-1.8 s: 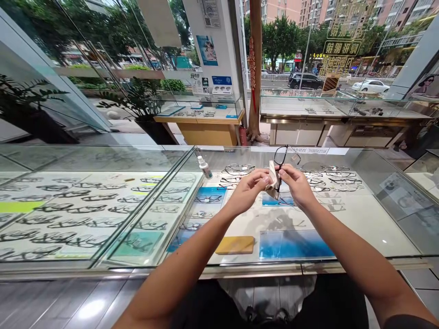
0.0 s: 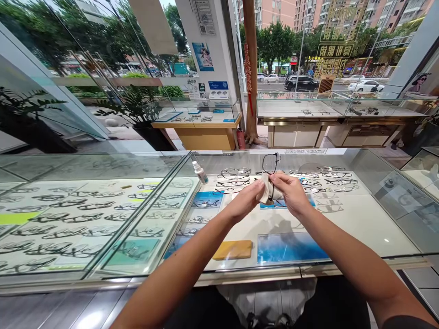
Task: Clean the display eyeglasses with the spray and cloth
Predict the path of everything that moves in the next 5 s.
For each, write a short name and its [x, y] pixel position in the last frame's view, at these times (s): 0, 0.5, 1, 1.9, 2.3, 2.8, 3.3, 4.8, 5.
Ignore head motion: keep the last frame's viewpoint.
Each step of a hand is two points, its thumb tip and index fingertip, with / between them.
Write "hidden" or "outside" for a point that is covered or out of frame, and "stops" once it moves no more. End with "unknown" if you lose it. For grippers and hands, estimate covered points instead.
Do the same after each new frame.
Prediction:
black thick-rimmed eyeglasses: [270, 176] [269, 174] [267, 176] [262, 186] [263, 193] [259, 195] [259, 201] [268, 180] [274, 176]
beige cleaning cloth: [269, 190] [266, 190] [259, 188] [256, 173] [254, 177] [249, 177] [252, 181] [250, 183] [260, 202]
left hand: [268, 181]/[275, 185] [274, 190]/[272, 188] [263, 178]/[268, 185] [251, 168]/[264, 174] [264, 184]/[259, 180] [252, 170]/[255, 184] [263, 181]/[259, 182] [256, 171]/[250, 184] [273, 199]/[257, 205]
right hand: [270, 177]/[268, 180] [269, 177]/[267, 183] [265, 181]/[267, 189] [262, 186]/[261, 191] [261, 191]/[260, 195] [258, 195]/[255, 197] [259, 195]/[256, 198] [270, 180]/[270, 186] [275, 174]/[273, 179]

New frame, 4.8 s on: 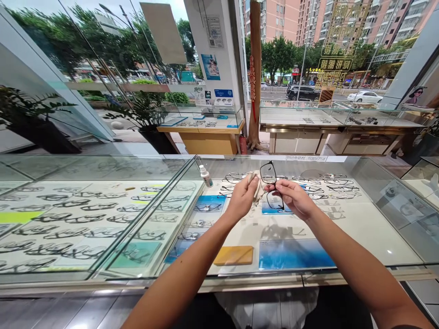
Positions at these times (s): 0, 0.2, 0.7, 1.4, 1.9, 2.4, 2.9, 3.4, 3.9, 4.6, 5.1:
black thick-rimmed eyeglasses: [272, 186] [278, 181] [285, 185] [281, 193] [271, 178] [267, 110] [255, 120] [262, 120] [269, 118] [268, 116] [275, 119]
beige cleaning cloth: [257, 187] [265, 206] [264, 235] stops
left hand: [261, 176]/[253, 189] [277, 204]/[260, 210] [271, 198]/[269, 197] [274, 196]/[268, 174] [265, 186]/[253, 171] [256, 132]/[224, 96] [249, 132]/[217, 103] [249, 129]/[225, 100] [252, 131]/[229, 105] [258, 133]/[226, 105] [262, 136]/[227, 100]
right hand: [274, 185]/[273, 191] [279, 179]/[276, 184] [285, 181]/[285, 187] [281, 191]/[282, 196] [295, 171]/[280, 175] [302, 133]/[310, 95] [292, 138]/[298, 113] [293, 136]/[300, 114] [298, 133]/[304, 107] [309, 123]/[306, 105] [330, 110]/[321, 108]

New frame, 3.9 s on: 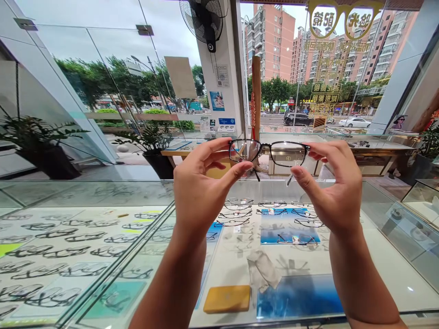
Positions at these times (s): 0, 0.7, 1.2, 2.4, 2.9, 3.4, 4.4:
black thick-rimmed eyeglasses: [268, 153] [267, 152] [273, 154] [278, 156] stops
left hand: [253, 164]/[233, 141] [258, 166]/[230, 143] [261, 167]/[232, 138] [268, 171]/[239, 143] [266, 171]/[239, 142] [267, 174]/[242, 145] [265, 171]/[240, 142]
right hand: [294, 166]/[298, 144] [303, 157]/[300, 142] [320, 147]/[313, 145] [316, 142]/[308, 145] [318, 144]/[310, 143] [336, 140]/[304, 148] [319, 144]/[308, 145]

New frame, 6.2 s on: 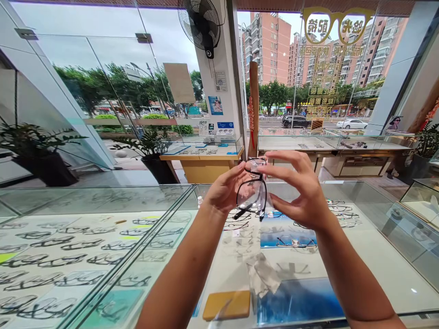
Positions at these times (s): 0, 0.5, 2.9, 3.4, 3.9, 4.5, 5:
black thick-rimmed eyeglasses: [252, 189] [258, 182] [270, 225] stops
thin-rimmed eyeglasses with tag: hidden hidden [265, 207] [267, 206] [266, 200] [276, 208] [269, 216]
right hand: [266, 188]/[252, 171] [267, 186]/[258, 181] [274, 208]/[271, 207] [274, 211]/[271, 208] [276, 199]/[272, 201] [277, 207]/[275, 209] [273, 216]/[268, 216]

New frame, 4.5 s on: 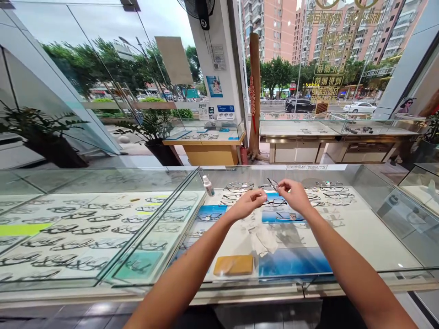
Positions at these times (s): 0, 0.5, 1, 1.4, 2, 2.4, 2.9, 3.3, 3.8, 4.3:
thin-rimmed eyeglasses with tag: [276, 186] [270, 192] [268, 192] [268, 192] [265, 194] [267, 195] [267, 195] [270, 196] [270, 186] [279, 182]
left hand: [268, 193]/[261, 201] [267, 193]/[260, 198] [267, 189]/[260, 196] [265, 189]/[262, 189] [267, 194]/[263, 191] [270, 194]/[264, 192] [267, 195]/[264, 192] [248, 183]/[251, 184] [250, 181]/[248, 173] [268, 199]/[267, 199]
right hand: [277, 185]/[275, 187] [273, 192]/[268, 193] [272, 193]/[266, 193] [273, 193]/[265, 192] [271, 194]/[264, 196] [268, 192]/[270, 191] [268, 194]/[270, 196] [269, 194]/[272, 197] [274, 184]/[278, 188] [280, 180]/[282, 183]

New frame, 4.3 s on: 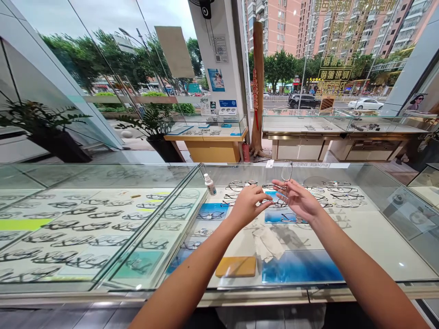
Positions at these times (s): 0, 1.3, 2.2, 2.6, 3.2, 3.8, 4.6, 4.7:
thin-rimmed eyeglasses with tag: [285, 184] [309, 172] [276, 198] [274, 199] [281, 194] [283, 190] [284, 188] [287, 185]
small white spray bottle: [210, 185] [204, 175] [256, 191] [256, 194] [255, 192] [208, 179] stops
left hand: [273, 201]/[271, 201] [217, 172]/[212, 174] [261, 187]/[260, 195] [265, 189]/[259, 197] [264, 191]/[257, 193] [216, 182]/[212, 177] [219, 177]/[193, 172] [217, 172]/[189, 165]
right hand: [286, 182]/[287, 185] [309, 170]/[310, 173] [271, 198]/[274, 200] [269, 204]/[272, 205] [278, 192]/[278, 195] [280, 189]/[281, 191] [282, 186]/[283, 189] [285, 185]/[285, 187]

